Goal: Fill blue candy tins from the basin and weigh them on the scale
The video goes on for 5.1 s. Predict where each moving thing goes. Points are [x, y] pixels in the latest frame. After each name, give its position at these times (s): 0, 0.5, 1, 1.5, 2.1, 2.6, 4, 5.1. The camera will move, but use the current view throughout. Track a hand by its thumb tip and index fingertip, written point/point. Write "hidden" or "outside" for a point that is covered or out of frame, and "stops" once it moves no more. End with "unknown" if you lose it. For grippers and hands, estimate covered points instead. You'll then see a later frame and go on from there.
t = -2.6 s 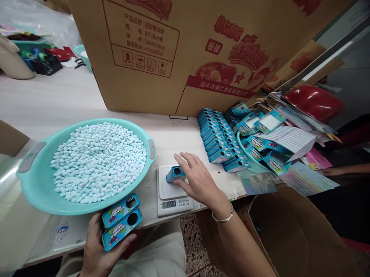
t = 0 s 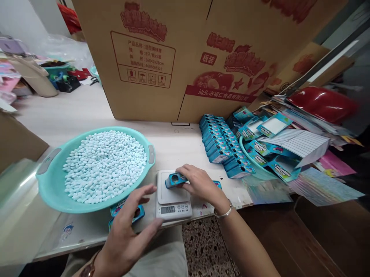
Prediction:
blue candy tin: [176, 180] [142, 180] [79, 180] [95, 159] [97, 168] [103, 170] [175, 175] [179, 176]
right hand: [181, 184]/[177, 175] [170, 222]/[158, 184] [132, 156]/[121, 158] [127, 145]/[122, 145] [135, 150]/[140, 145] [126, 138]/[120, 135] [210, 162]/[208, 157] [249, 200]/[247, 199]

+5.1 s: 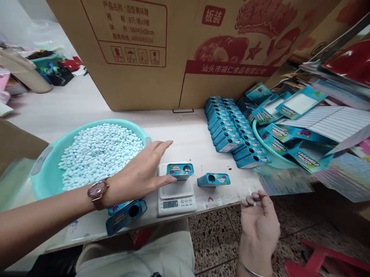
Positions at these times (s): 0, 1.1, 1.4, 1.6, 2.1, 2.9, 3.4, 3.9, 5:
blue candy tin: [213, 180] [213, 180] [213, 180] [213, 180] [213, 180] [192, 198] [164, 173] [222, 156] [179, 177]
blue candy tin: [180, 171] [180, 171] [180, 171] [180, 171] [180, 171] [180, 171] [194, 165] [244, 169] [239, 170]
left hand: [176, 177]/[175, 143] [175, 183]/[178, 155] [166, 182]/[168, 153] [164, 182]/[166, 153] [163, 185]/[164, 156] [189, 216]/[196, 189] [168, 182]/[166, 168] [225, 160]/[225, 153] [178, 192]/[175, 152]
right hand: [263, 196]/[260, 193] [190, 165]/[189, 149] [232, 170]/[234, 161] [242, 178]/[244, 171] [226, 183]/[227, 168] [203, 214]/[201, 193] [192, 172]/[195, 160] [240, 170]/[253, 167] [237, 180]/[259, 176]

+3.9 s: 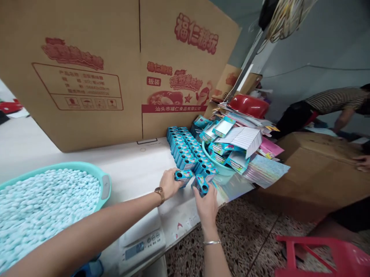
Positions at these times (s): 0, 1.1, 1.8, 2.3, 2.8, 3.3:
blue candy tin: [183, 178] [138, 212] [138, 212] [140, 211] [140, 210] [181, 176]
left hand: [183, 181]/[183, 175] [136, 229]/[131, 186] [143, 226]/[134, 185] [138, 223]/[139, 201] [142, 221]/[138, 183] [180, 182]/[175, 179]
right hand: [197, 187]/[207, 182] [198, 198]/[214, 189] [200, 198]/[212, 190] [198, 197]/[207, 188] [198, 199]/[208, 189] [196, 192]/[205, 183]

